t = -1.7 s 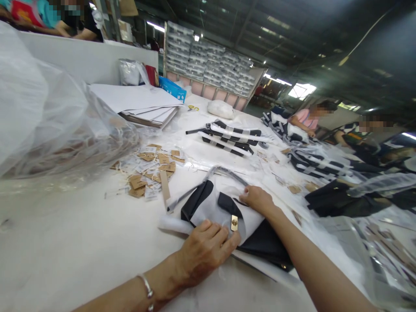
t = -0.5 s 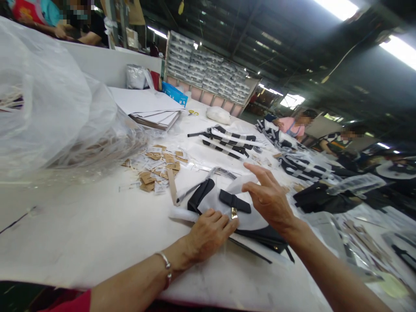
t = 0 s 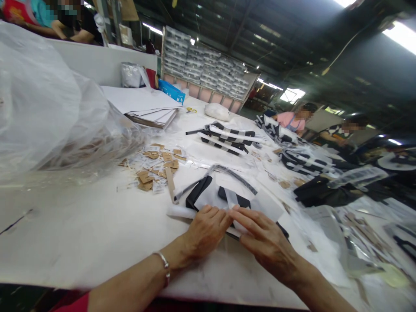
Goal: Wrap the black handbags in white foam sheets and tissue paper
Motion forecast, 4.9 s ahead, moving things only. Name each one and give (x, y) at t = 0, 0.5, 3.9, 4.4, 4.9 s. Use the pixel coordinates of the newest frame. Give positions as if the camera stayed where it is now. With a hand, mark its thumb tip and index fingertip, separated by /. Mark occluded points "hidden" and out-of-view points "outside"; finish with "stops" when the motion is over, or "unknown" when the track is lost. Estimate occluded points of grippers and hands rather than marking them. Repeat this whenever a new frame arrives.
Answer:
black handbag with gold clasp: (233, 211) (234, 209) (239, 203) (238, 214) (246, 220)
white foam sheet: (231, 205) (227, 202) (219, 191) (228, 198) (242, 210)
white tissue paper strip: (233, 203) (230, 202) (228, 193) (238, 198) hidden
long strap rolled in white wrapping: (228, 230) (232, 228) (238, 224) (238, 239) (230, 258)
left hand: (226, 224)/(232, 218) (221, 220)/(234, 207) (218, 215)/(226, 205) (225, 229)/(235, 215) (248, 260)/(254, 234)
right hand: (244, 234)/(245, 245) (234, 259)/(223, 254) unknown

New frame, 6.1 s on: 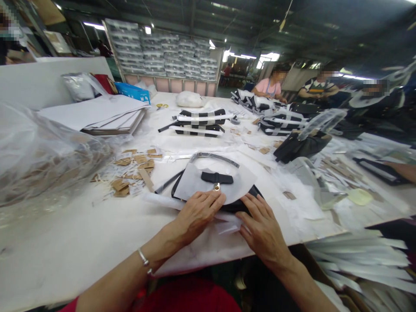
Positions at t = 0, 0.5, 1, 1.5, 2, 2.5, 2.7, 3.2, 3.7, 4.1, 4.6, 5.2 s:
long strap rolled in white wrapping: (205, 213) (207, 210) (207, 209) (207, 209) (208, 209) (206, 209) (207, 209) (207, 211) (207, 212) (206, 216) (209, 211) (197, 220)
left hand: (215, 208)/(225, 200) (218, 212)/(224, 200) (219, 208)/(223, 202) (220, 210)/(223, 204) (221, 209)/(223, 204) (219, 210)/(223, 204) (220, 209)/(221, 205) (226, 208)/(227, 209) (224, 210)/(229, 201) (224, 218)/(229, 205) (224, 208)/(229, 203) (222, 206)/(229, 197)
right hand: (241, 220)/(236, 216) (241, 216)/(237, 204) (230, 209)/(225, 199) (231, 208)/(226, 204) (227, 207)/(227, 207) (226, 209)/(228, 200) (232, 209)/(233, 198) (233, 208)/(235, 207) (242, 213)/(238, 211) (244, 222)/(234, 215) (242, 219)/(234, 207) (239, 210)/(231, 196)

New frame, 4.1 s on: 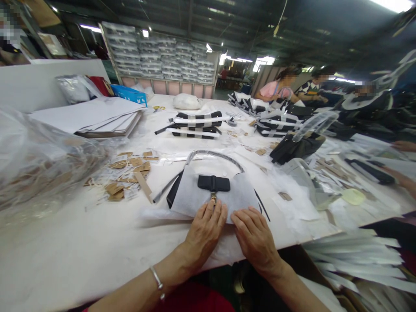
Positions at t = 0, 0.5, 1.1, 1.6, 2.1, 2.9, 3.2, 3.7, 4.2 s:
white foam sheet: (213, 196) (214, 193) (213, 187) stops
long strap rolled in white wrapping: (203, 219) (205, 214) (193, 224) (201, 209) (198, 208) stops
left hand: (221, 221)/(225, 207) (221, 211)/(226, 205) (218, 209)/(225, 200) (219, 208)/(225, 203) stops
right hand: (240, 225)/(231, 217) (239, 222)/(230, 209) (235, 212)/(227, 198) (235, 211)/(227, 200) stops

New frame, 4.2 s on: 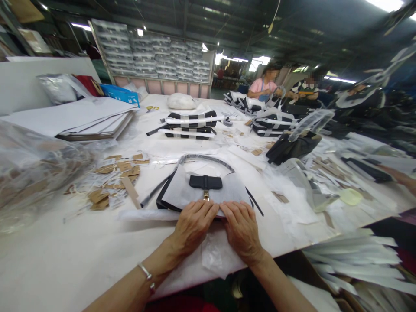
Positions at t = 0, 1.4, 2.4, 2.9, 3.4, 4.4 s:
long strap rolled in white wrapping: (188, 215) (186, 215) (194, 208) (187, 216) (187, 216) (180, 210)
left hand: (212, 213)/(218, 207) (211, 214)/(218, 205) (212, 209)/(218, 200) (203, 211)/(212, 197) (206, 211)/(209, 211) (181, 217)/(190, 203)
right hand: (227, 216)/(220, 206) (227, 218)/(221, 205) (222, 211)/(220, 206) (236, 209)/(225, 205) (240, 208)/(227, 203) (218, 216)/(204, 207)

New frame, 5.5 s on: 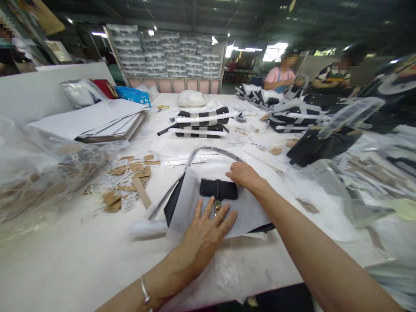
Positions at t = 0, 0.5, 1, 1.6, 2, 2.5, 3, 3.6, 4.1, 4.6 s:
black handbag with gold clasp: (218, 205) (216, 204) (216, 208) (206, 213) (206, 213) (206, 212) (209, 212) (208, 214) stops
white foam sheet: (218, 206) (213, 206) (216, 210) (206, 216) stops
white tissue paper strip: (221, 172) (203, 182) (222, 176) (210, 188) (218, 180) (214, 186) (225, 201) (227, 224) stops
left hand: (219, 226)/(234, 214) (221, 227)/(233, 215) (217, 230)/(229, 217) (201, 234)/(215, 223) (205, 236)/(216, 223) (200, 235)/(216, 224) (199, 237)/(218, 222) (213, 251)/(221, 223) (217, 264)/(225, 249) (208, 251)/(223, 250)
right hand: (227, 175)/(230, 174) (204, 179)/(207, 172) (233, 169)/(231, 173) (230, 187)/(221, 173) (223, 176)/(221, 179) (217, 179)/(216, 177) (228, 212)/(228, 214) (231, 255)/(223, 252) (230, 259)/(225, 260) (238, 296)/(219, 292)

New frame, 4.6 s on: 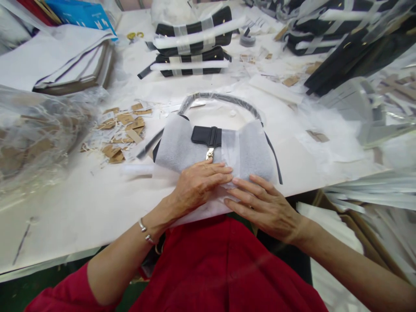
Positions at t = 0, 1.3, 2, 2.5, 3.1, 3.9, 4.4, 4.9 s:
white tissue paper strip: (230, 158) (236, 175) (233, 156) (234, 151) (233, 148) (236, 150) stops
long strap rolled in white wrapping: (190, 175) (190, 175) (190, 175) (190, 175) (190, 175) (199, 173) (201, 172) (205, 174)
left hand: (216, 181)/(231, 179) (222, 178)/(229, 181) (232, 180)/(226, 171) (225, 162)/(230, 155) (236, 178)/(241, 168) (235, 175)/(243, 167) stops
right hand: (245, 207)/(228, 206) (244, 194)/(237, 198) (237, 164)/(241, 171) (233, 158)/(239, 163) (246, 148)/(248, 152) (247, 181)/(250, 178) (244, 180)/(248, 182) (252, 179)/(251, 180)

